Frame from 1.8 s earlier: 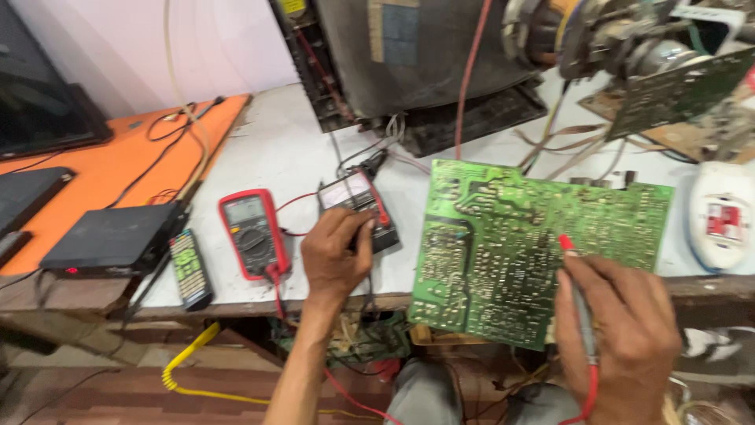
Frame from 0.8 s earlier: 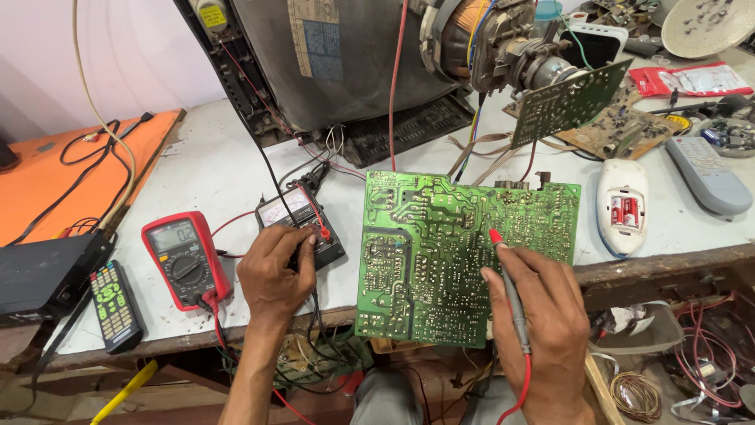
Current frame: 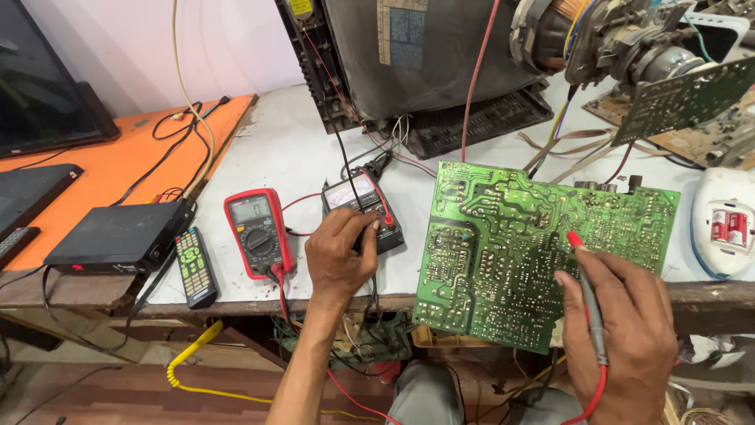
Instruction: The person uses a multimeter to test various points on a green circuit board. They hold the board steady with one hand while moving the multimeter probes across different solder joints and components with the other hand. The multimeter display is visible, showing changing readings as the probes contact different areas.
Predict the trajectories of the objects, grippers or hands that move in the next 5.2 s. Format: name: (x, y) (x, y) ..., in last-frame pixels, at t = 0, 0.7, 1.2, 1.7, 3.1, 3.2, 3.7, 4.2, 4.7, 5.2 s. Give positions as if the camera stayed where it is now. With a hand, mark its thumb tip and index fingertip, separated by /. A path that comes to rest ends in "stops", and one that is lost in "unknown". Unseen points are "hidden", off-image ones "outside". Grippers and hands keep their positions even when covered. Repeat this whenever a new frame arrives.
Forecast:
grey and red multimeter probe: (591, 302) (589, 320) (588, 319) (588, 319) (596, 309) (597, 310) (603, 307) (606, 306) (603, 297) (606, 296)
right hand: (562, 281)/(581, 251) (572, 288)/(582, 268) (570, 288)/(580, 268) (572, 288)/(579, 269) (571, 283)/(579, 265) (573, 281)/(581, 263) (580, 277)/(590, 251) (583, 274)/(589, 249) (578, 265)/(587, 242) (581, 265)/(590, 244)

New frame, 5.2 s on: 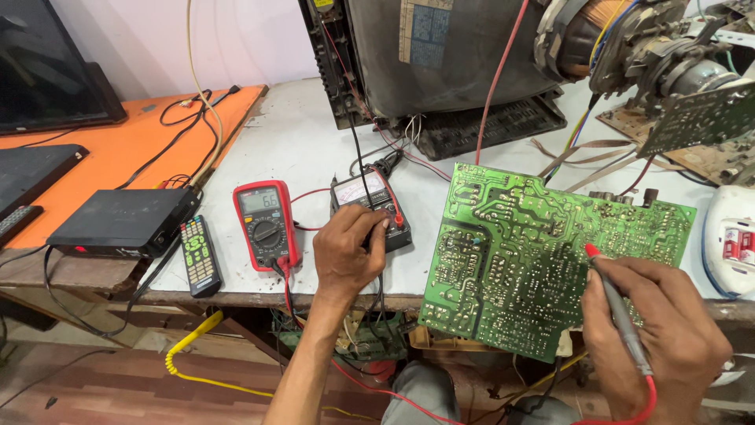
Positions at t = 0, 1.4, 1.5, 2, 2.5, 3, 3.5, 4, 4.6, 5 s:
right hand: (595, 279)/(605, 259) (589, 284)/(600, 261) (582, 281)/(593, 259) (583, 284)/(590, 259) (579, 283)/(588, 260) (591, 283)/(599, 262) (591, 281)/(604, 256) stops

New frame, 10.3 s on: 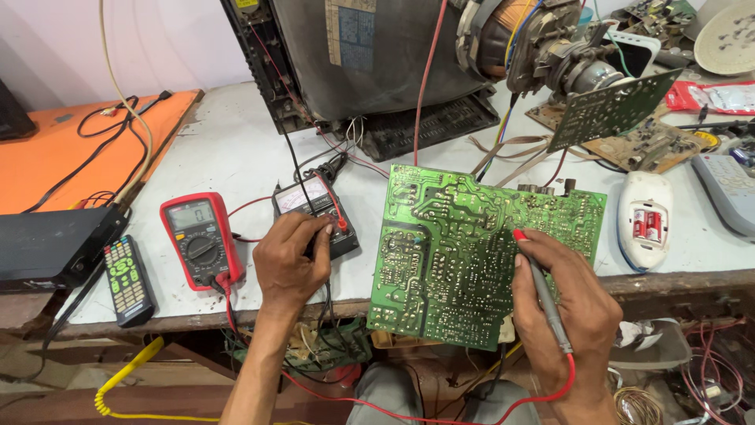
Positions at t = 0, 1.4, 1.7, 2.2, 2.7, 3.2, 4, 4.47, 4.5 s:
grey and red multimeter probe: (545, 295) (541, 290) (542, 293) (541, 295) (603, 299) (635, 304) (663, 316) (668, 311) (668, 312)
right hand: (521, 261)/(527, 240) (516, 259)/(521, 239) (521, 263)/(526, 241) (518, 264)/(521, 244) (577, 257)/(581, 239) (602, 258)/(612, 242) (630, 270)/(631, 257) (638, 268)/(638, 254) (637, 268)/(638, 255)

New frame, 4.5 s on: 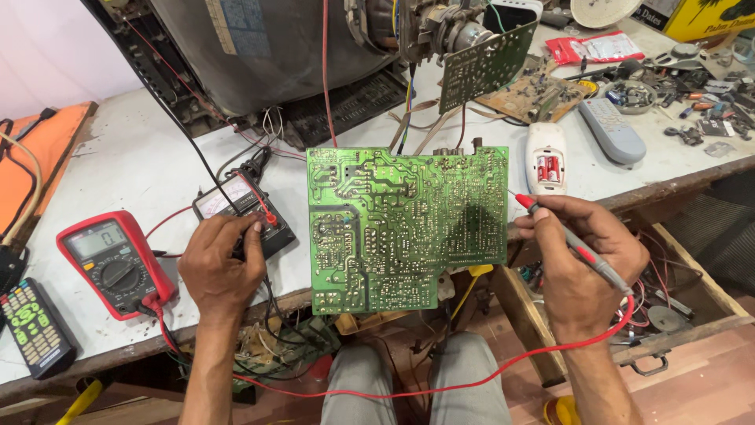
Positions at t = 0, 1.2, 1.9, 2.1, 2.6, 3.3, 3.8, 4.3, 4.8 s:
grey and red multimeter probe: (573, 243) (557, 247) (483, 283) (483, 284) (477, 281) (474, 270) (470, 276) stops
right hand: (544, 209)/(543, 197) (525, 214)/(522, 204) (455, 254)/(452, 240) (454, 256)/(449, 241) (448, 254)/(444, 240) (444, 245)/(445, 232) (439, 252)/(439, 236) (443, 257)/(442, 241) (441, 257)/(442, 243)

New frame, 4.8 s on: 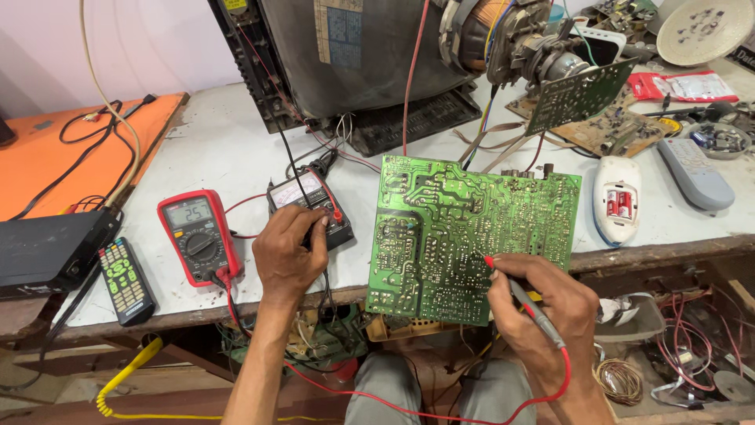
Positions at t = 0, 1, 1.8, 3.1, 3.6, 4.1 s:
grey and red multimeter probe: (526, 302) (530, 304) (539, 305) (514, 376) outside hidden
left hand: (323, 217)/(322, 215) (323, 218)/(322, 214) (320, 217)/(320, 214) (322, 215)/(321, 212) (324, 218)/(324, 215) (318, 217)/(258, 192)
right hand: (498, 275)/(500, 262) (505, 269)/(506, 258) (515, 269)/(514, 258) (484, 337)/(483, 325) (462, 421)/(456, 410) unknown

